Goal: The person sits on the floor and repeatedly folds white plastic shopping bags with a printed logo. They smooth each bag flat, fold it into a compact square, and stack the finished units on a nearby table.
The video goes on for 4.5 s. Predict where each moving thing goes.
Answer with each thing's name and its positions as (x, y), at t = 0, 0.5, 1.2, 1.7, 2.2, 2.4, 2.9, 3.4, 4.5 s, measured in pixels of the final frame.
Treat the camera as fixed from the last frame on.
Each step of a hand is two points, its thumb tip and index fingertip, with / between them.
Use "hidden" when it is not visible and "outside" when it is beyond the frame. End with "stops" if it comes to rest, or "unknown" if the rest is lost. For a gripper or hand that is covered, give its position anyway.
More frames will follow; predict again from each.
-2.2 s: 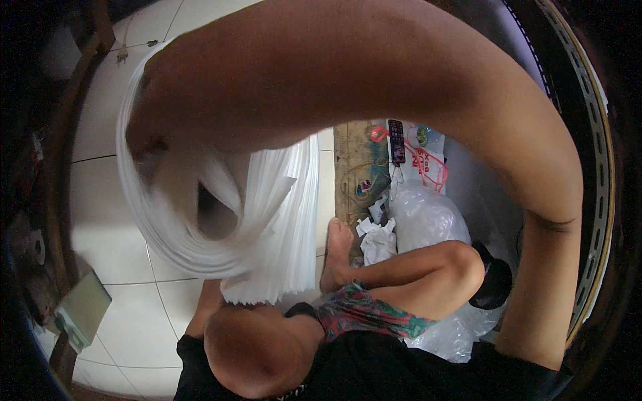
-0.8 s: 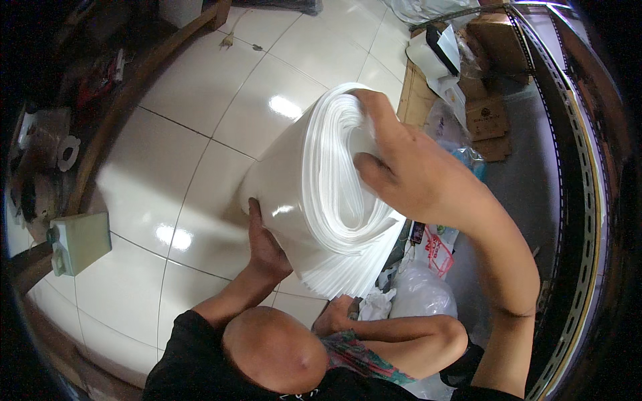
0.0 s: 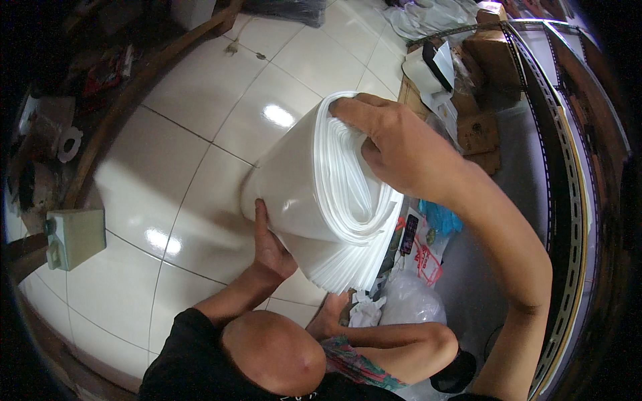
stack of white plastic shopping bags: (316, 195) (323, 199) (297, 196) (302, 216) (295, 190) (314, 248) (317, 185) (318, 189) (324, 192)
left hand: (257, 199)/(297, 194) (262, 200)/(309, 194) (260, 206)/(294, 197) (271, 208)/(289, 191) (292, 230)/(287, 195) (274, 220)/(281, 194) (249, 193)/(292, 186) (255, 195)/(302, 191) (264, 198)/(307, 194)
right hand: (368, 141)/(339, 116) (370, 174)/(334, 166) (348, 203)/(322, 207) (337, 181)/(309, 173) (250, 212)/(246, 102) (242, 190)/(252, 55) (375, 71)/(379, 19) (367, 101)/(404, 17) (385, 64)/(390, 36)

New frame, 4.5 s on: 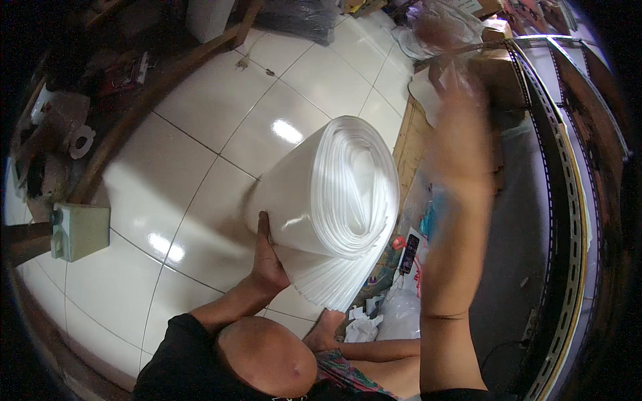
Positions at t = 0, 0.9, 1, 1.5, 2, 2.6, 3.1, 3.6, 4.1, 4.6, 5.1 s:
stack of white plastic shopping bags: (326, 209) (322, 215) (323, 205) (334, 234) (288, 166) (307, 209) (215, 207) (287, 197) (299, 198) (311, 211) (304, 206)
left hand: (267, 211)/(309, 210) (268, 211)/(306, 209) (271, 210)/(304, 209) (293, 236)/(301, 234) (270, 238)/(262, 208) (254, 252)/(247, 213) (245, 249)/(234, 203) (255, 248)/(244, 199) (249, 236)/(246, 195) (248, 237)/(252, 217) (246, 235)/(254, 222)
right hand: (384, 87)/(392, 59) (301, 119)/(328, 71) (332, 70)/(345, 61) (327, 193)/(326, 201) (330, 219)/(339, 171) (380, 214)/(365, 177) (223, 304)/(220, 134) (327, 183)/(374, 94) (410, 222)/(454, 183) (249, 246)/(260, 232) (257, 241)/(272, 228)

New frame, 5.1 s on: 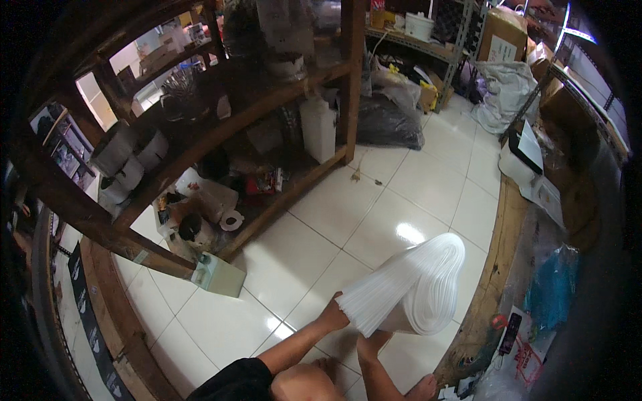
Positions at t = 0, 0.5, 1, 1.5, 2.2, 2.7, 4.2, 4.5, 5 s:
stack of white plastic shopping bags: (406, 289) (405, 265) (360, 289) (364, 290) (375, 291) stops
left hand: (356, 310)/(364, 301) (356, 294)/(359, 289) (321, 258)/(320, 263) (311, 266)/(310, 269) (309, 268)/(309, 269) (307, 276)/(287, 261) (304, 273)/(293, 269) stops
right hand: (364, 315)/(379, 307) (410, 304)/(417, 299) (411, 291)/(416, 287) (362, 308)/(360, 299) (447, 279)/(454, 277) (441, 286)/(446, 287) (439, 287)/(443, 287) (438, 286)/(446, 281) (412, 326)/(423, 302)

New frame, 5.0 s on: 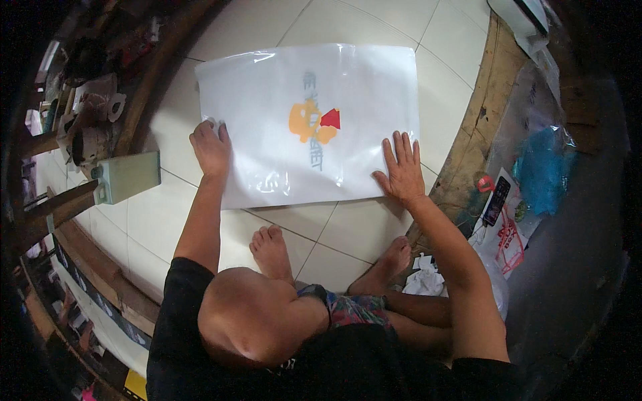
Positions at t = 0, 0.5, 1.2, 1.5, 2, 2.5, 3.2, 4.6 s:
left hand: (222, 126)/(211, 123) (219, 128)/(207, 124) (359, 171)/(354, 134) (363, 189)/(359, 153) (285, 185)/(273, 150) (373, 176)/(371, 142) (270, 155)/(249, 128) (324, 131)/(301, 95)
right hand: (374, 172)/(386, 140) (369, 177)/(383, 144) (369, 176)/(381, 144) (369, 175)/(378, 145) (368, 176)/(376, 145) (369, 171)/(377, 143) (377, 173)/(383, 142) (369, 135)/(374, 98)

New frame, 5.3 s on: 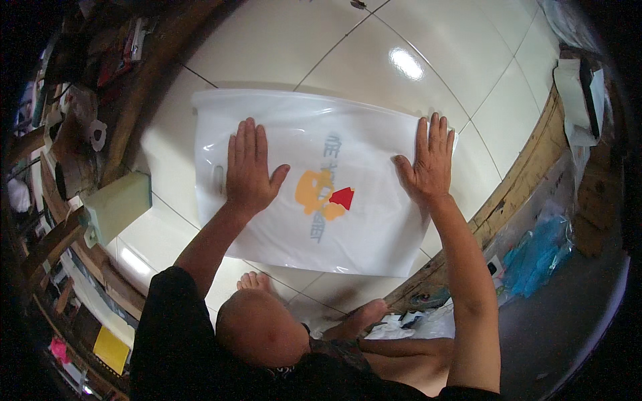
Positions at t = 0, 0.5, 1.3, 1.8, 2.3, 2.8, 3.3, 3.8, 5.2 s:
left hand: (282, 166)/(259, 127) (401, 170)/(397, 121) (253, 114)/(225, 83) (262, 110)/(253, 76) (293, 99)/(294, 90) (256, 194)/(236, 186) (293, 243)/(293, 243) (292, 238)/(294, 237) (224, 159)/(200, 148)
right hand: (396, 155)/(421, 119) (391, 157)/(414, 119) (398, 155)/(421, 120) (399, 135)/(411, 103) (382, 115)/(384, 107) (351, 97)/(350, 87) (334, 93)/(328, 90) (338, 96)/(325, 91) (417, 193)/(430, 189)

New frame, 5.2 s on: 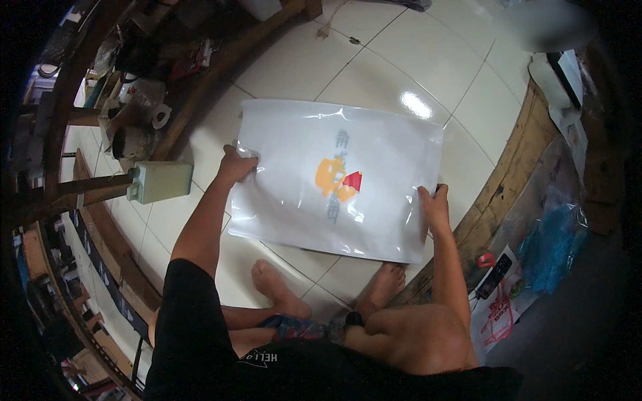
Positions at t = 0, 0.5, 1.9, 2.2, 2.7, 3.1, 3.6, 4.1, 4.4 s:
stack of white plastic shopping bags: (336, 178) (336, 178) (346, 181) (341, 181) (347, 182) (348, 183) (369, 119) (369, 145) (366, 129)
left hand: (256, 160)/(236, 154) (255, 150)/(251, 151) (287, 176)/(292, 176) (289, 178)/(293, 176) (294, 177)/(300, 173) (309, 178)/(312, 171) (295, 194)/(298, 182) (295, 185)/(298, 178) (288, 169)/(296, 174)
right hand: (420, 188)/(433, 187) (418, 191)/(423, 185) (427, 182)/(435, 174) (370, 191)/(386, 170) (405, 177)/(421, 152) (398, 176)/(402, 165) (432, 188)/(443, 175) (414, 202)/(422, 187) (425, 177)/(437, 165)

